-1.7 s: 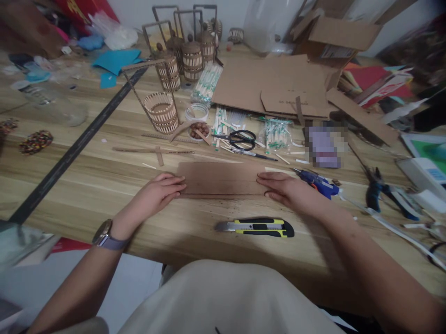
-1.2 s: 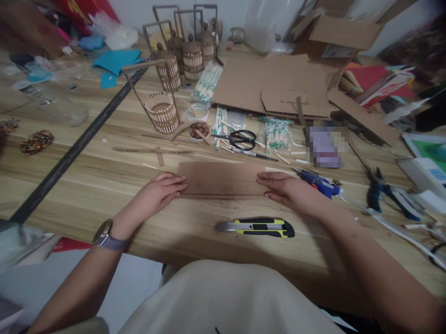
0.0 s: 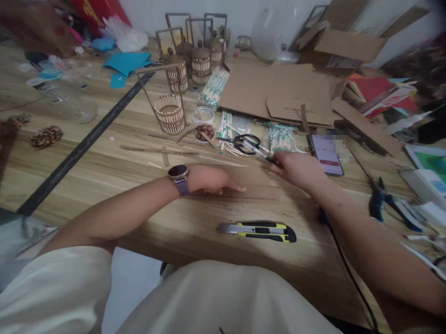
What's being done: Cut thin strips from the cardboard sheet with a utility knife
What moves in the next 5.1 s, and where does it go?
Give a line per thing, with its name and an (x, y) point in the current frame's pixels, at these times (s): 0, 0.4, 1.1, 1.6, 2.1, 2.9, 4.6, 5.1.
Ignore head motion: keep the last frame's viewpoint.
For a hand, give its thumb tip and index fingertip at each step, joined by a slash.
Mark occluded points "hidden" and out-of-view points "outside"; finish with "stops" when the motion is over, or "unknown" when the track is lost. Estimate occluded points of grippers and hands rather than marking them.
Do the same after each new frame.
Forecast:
black and clear pen: (263, 155) (274, 197) (264, 200) (261, 204) (259, 203) (269, 207) (200, 211) (282, 194)
right hand: (272, 165)/(274, 167) (264, 189)/(257, 189) (254, 195)/(250, 195) (237, 202)/(235, 202) (237, 199)/(236, 201) (259, 193)/(251, 190) (190, 205)/(180, 203) (263, 197)/(263, 201)

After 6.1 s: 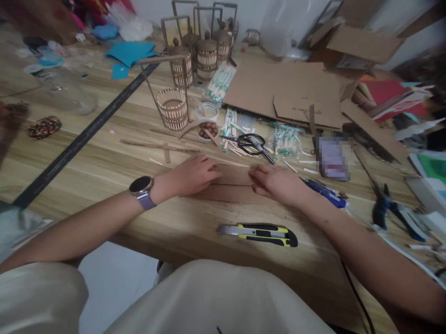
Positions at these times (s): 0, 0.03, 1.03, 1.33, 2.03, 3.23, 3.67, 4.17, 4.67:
long narrow cardboard strip: (230, 176) (230, 173) (229, 160) (229, 160) (233, 188) (234, 190) stops
left hand: (209, 180)/(219, 177) (209, 182)/(217, 179) (197, 199)/(207, 183) (198, 198)/(208, 183) (198, 193)/(206, 187) (190, 189)/(205, 190) (190, 189)/(206, 191) (193, 189)/(204, 191) (202, 189)/(204, 195)
right hand: (254, 184)/(251, 177) (255, 182)/(252, 175) (257, 172)/(254, 171) (257, 169)/(254, 168) (263, 199)/(260, 195) (275, 200)/(264, 197) stops

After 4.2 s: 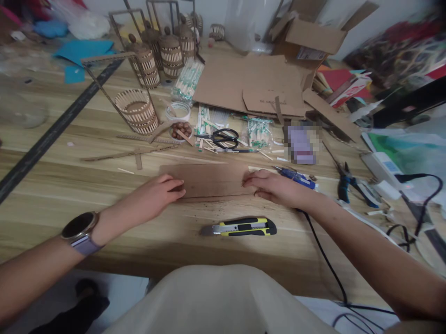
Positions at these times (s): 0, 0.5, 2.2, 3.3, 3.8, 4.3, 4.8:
black and clear pen: (236, 151) (236, 151) (265, 180) (263, 196) (246, 204) (275, 197) (238, 152)
left hand: (171, 194)/(184, 194) (180, 193)/(184, 199) (192, 185)/(226, 189) (194, 194)/(226, 190) (192, 198)/(226, 192) (194, 193)/(230, 188) (194, 194)/(219, 183)
right hand: (253, 193)/(242, 190) (254, 193)/(243, 190) (255, 179)/(255, 179) (244, 190)/(234, 188) (223, 199)/(219, 200) (248, 194)/(246, 197) (239, 163)/(252, 161)

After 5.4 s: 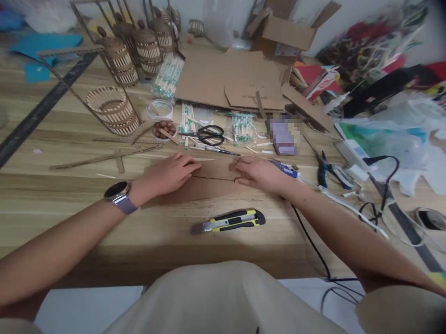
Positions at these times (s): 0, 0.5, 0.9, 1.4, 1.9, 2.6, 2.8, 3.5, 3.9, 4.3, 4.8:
yellow and black utility knife: (229, 221) (227, 223) (247, 198) (248, 180) (247, 194) (255, 209) (254, 207) (219, 203) (216, 204) (207, 202) (207, 202)
long narrow cardboard strip: (208, 170) (206, 164) (206, 164) (206, 159) stops
left hand: (190, 172)/(200, 166) (196, 201)/(196, 182) (196, 201)/(195, 177) (195, 203)/(192, 176) (192, 214)/(195, 185) (194, 213)/(197, 182) (196, 207)/(200, 178) (205, 188)/(209, 170) stops
right hand: (235, 180)/(230, 171) (232, 235)/(224, 214) (252, 214)/(253, 209) (242, 187)/(241, 179) (238, 188)/(239, 190) (250, 213)/(242, 206) (246, 214)/(237, 204) (217, 206)/(212, 198) (218, 204)/(210, 198) (227, 199)/(211, 203) (228, 201)/(208, 201)

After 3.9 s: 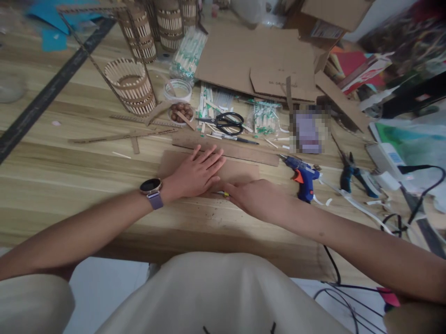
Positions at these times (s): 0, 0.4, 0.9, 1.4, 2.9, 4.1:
yellow and black utility knife: (230, 196) (222, 193) (221, 193) (228, 196) (251, 199) hidden
right hand: (231, 196)/(223, 189) (243, 192)/(224, 194) (242, 193)/(221, 191) (250, 194)/(233, 195) (270, 195)/(246, 189) unknown

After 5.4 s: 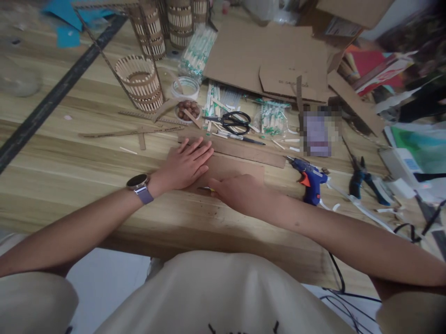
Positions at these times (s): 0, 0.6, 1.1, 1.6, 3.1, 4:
yellow and black utility knife: (213, 191) (207, 190) (222, 193) (268, 199) (211, 193) (244, 190)
right hand: (214, 193)/(214, 189) (223, 189)/(213, 190) (244, 195)/(225, 193) (264, 201)/(258, 196) (233, 192)/(215, 193) (241, 193)/(238, 189)

